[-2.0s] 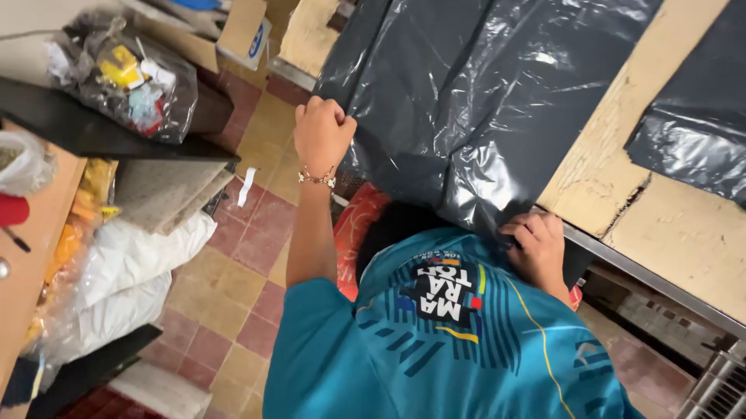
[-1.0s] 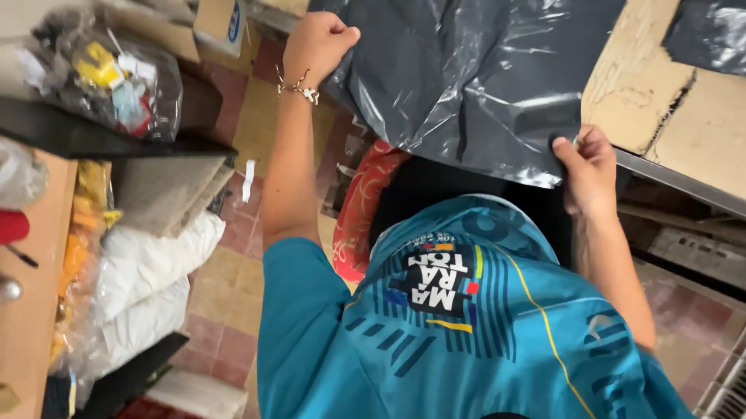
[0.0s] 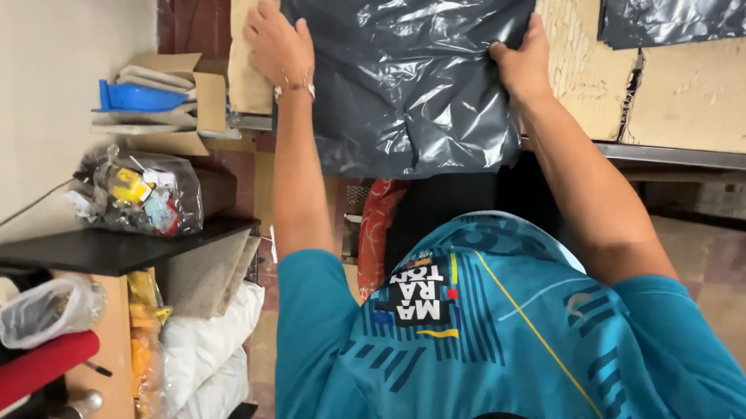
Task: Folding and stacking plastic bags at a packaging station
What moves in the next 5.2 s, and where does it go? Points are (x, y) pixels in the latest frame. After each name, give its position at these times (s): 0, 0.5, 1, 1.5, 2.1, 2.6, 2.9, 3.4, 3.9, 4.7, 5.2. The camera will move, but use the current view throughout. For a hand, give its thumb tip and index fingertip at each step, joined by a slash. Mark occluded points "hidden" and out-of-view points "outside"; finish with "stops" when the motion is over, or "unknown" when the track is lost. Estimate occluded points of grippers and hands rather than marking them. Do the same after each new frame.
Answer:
dark gray plastic bags: (402, 70) (417, 60) (426, 81) (499, 125) outside outside outside (461, 36) (468, 38) (438, 67) (374, 48)
dark gray plastic bags: (674, 21) (674, 21) (674, 21) (674, 21) (674, 21) (674, 21) (674, 21) (674, 21) (674, 21) (674, 21) outside
left hand: (299, 15)/(269, 10) (412, 122)/(398, 85) (320, 157)/(316, 120) (245, 268)/(290, 201) outside outside outside outside (370, 129)/(374, 120) (345, 75)/(330, 67) (607, 72)/outside
right hand: (492, 44)/(508, 23) (510, 62)/(502, 96) (537, 47)/(547, 22) (688, 188)/(674, 171) outside outside outside (572, 59)/(552, 64) (428, 149)/(416, 103) (516, 105)/(500, 108) outside

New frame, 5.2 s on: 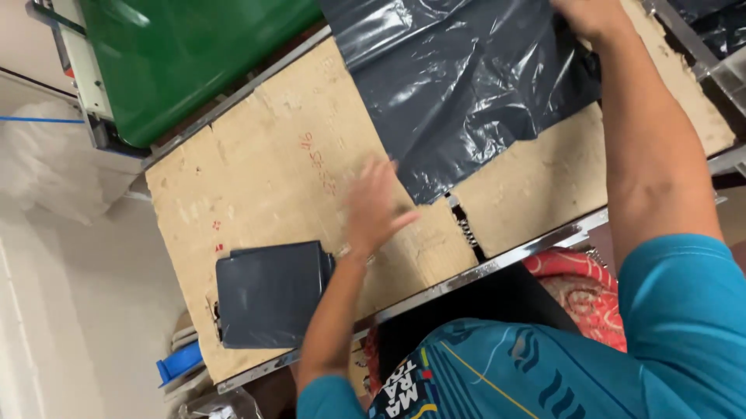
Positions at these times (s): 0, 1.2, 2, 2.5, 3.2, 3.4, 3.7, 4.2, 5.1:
dark gray plastic bags: (460, 76) (424, 155) (421, 120) (432, 119) (434, 162) (434, 163) (484, 189) (510, 153) (282, 270)
left hand: (419, 212)/(389, 163) (253, 138)/(294, 130) (415, 146)/(391, 110) (335, 108)/(378, 101) (387, 243)/(361, 212) (393, 257)/(386, 257) (457, 197)/(463, 210) (453, 144)/(438, 148) (228, 289)/(210, 297)
right hand: (546, 1)/outside (524, 69)/(525, 64) (458, 44)/(500, 9) unknown

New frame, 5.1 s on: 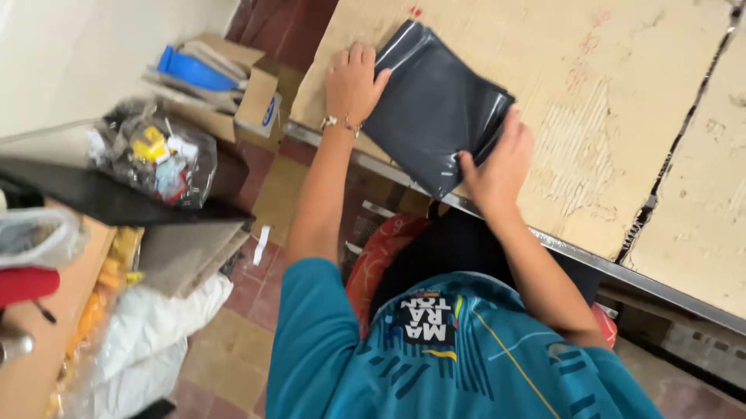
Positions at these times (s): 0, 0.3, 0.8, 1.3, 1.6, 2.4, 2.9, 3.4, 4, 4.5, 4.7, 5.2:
dark gray plastic bags: (434, 114) (434, 114) (456, 126) (671, 299) (730, 347) outside outside hidden hidden hidden hidden hidden
dark gray plastic bags: (436, 105) (440, 110) (441, 116) (641, 279) (717, 336) outside outside hidden hidden hidden hidden hidden
left hand: (391, 66)/(370, 54) (409, 67)/(388, 50) (437, 79)/(432, 52) (667, 235)/(682, 212) outside (699, 179)/(705, 158) (647, 93)/(651, 74) (647, 79)/(648, 76) (651, 79)/(648, 80) (645, 81)/(644, 83) (644, 77)/(641, 79) outside
right hand: (455, 154)/(496, 110) (399, 198)/(401, 153) (472, 162)/(517, 116) (721, 401)/(724, 344) (690, 398)/(687, 416) outside outside (670, 108)/(683, 95) (680, 101)/(676, 97) (681, 101)/(677, 99) (691, 97)/(688, 93) outside

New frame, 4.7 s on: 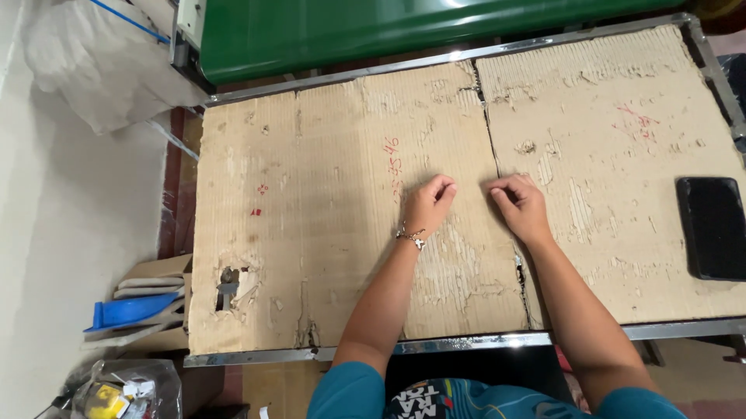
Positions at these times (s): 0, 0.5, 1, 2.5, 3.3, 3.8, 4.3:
dark gray plastic bags: hidden (300, 22) (328, 99) (343, 230) (362, 222) (355, 235) (366, 292)
dark gray plastic bags: hidden hidden (564, 99) (509, 182) stops
left hand: (453, 190)/(453, 190) (329, 90)/(351, 92) (312, 142)/(307, 140) (267, 326)/(266, 327) (375, 226)/(365, 202) (292, 205)/(329, 197) (265, 238)/(264, 229)
right hand: (491, 191)/(487, 189) (546, 59)/(521, 71) (524, 169)/(520, 167) (449, 287)/(467, 247) (402, 143)/(406, 112) (402, 155)/(402, 145) (436, 315)/(433, 316)

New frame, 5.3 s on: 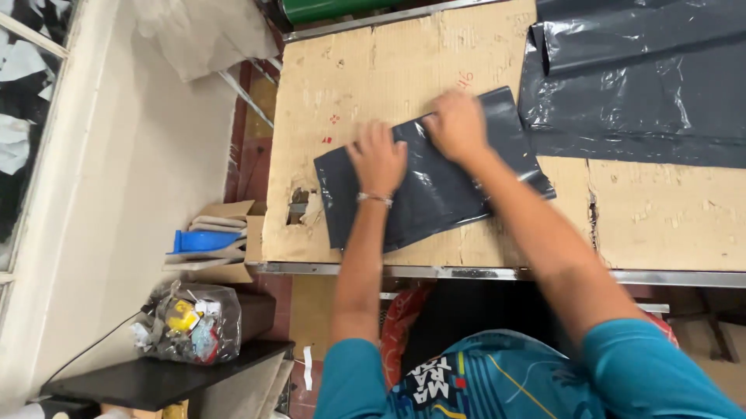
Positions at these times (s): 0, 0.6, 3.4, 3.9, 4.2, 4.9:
dark gray plastic bags: (431, 172) (433, 180) (374, 206) stops
dark gray plastic bags: (641, 79) (641, 79) outside (694, 297) (683, 271) (593, 126)
left hand: (398, 146)/(384, 128) (383, 247)/(361, 207) (552, 128)/(565, 116) outside (523, 331)/(543, 334) (482, 106)/(466, 85)
right hand: (432, 119)/(435, 110) (465, 175)/(470, 152) unknown

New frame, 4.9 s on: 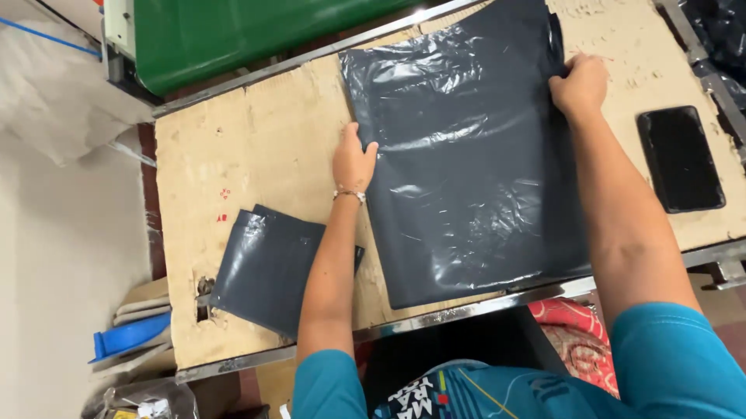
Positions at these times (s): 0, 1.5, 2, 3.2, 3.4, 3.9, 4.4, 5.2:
dark gray plastic bags: (469, 163) (497, 234) (519, 237) (585, 229) (582, 233) (659, 351) (288, 271) (290, 271)
left hand: (377, 143)/(356, 125) (372, 271)/(365, 248) (398, 287)/(408, 277) (514, 186)/(507, 193) (528, 197)/(497, 193) (512, 341)/(515, 351) (231, 256)/(217, 249) (279, 255)/(235, 244)
right hand: (548, 83)/(565, 74) (623, 241)/(605, 217) (652, 245)/(630, 229) (615, 300)/(606, 290) (621, 298)/(615, 289) (617, 301)/(637, 296) (323, 287)/(326, 282) (322, 378)/(291, 354)

